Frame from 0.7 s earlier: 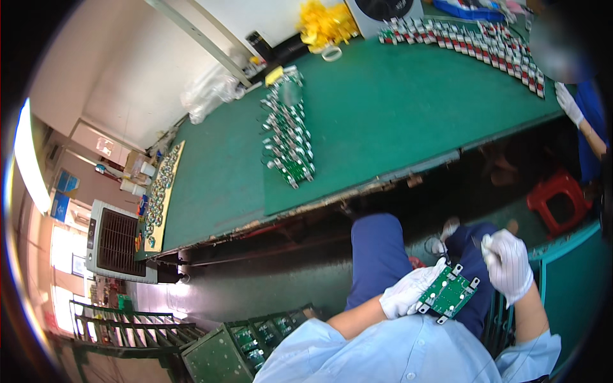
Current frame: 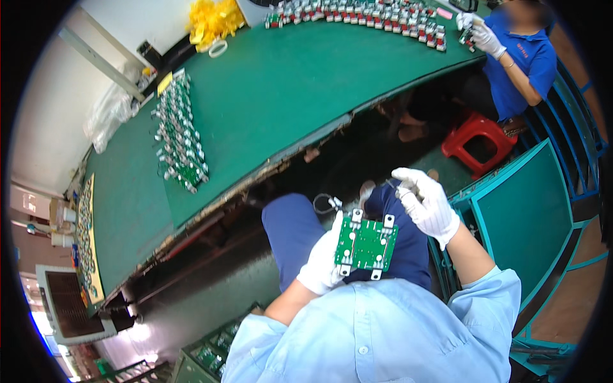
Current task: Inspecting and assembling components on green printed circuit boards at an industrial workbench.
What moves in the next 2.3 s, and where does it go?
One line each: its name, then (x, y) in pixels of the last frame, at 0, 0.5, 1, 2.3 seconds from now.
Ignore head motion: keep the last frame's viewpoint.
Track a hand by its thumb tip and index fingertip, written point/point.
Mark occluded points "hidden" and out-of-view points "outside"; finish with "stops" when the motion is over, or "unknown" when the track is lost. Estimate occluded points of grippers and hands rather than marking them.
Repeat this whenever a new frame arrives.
green circuit board with metal tabs: (366, 245) (368, 256) (358, 247) (306, 216)
small metal blade tool: (394, 186) (370, 235) (359, 215) (338, 237)
left hand: (338, 221)/(362, 220) (342, 222)/(372, 225) (326, 223)/(356, 223) (277, 213)/(298, 201)
right hand: (403, 195)/(397, 175) (387, 237)/(368, 205) (375, 217)/(368, 204) (349, 242)/(350, 229)

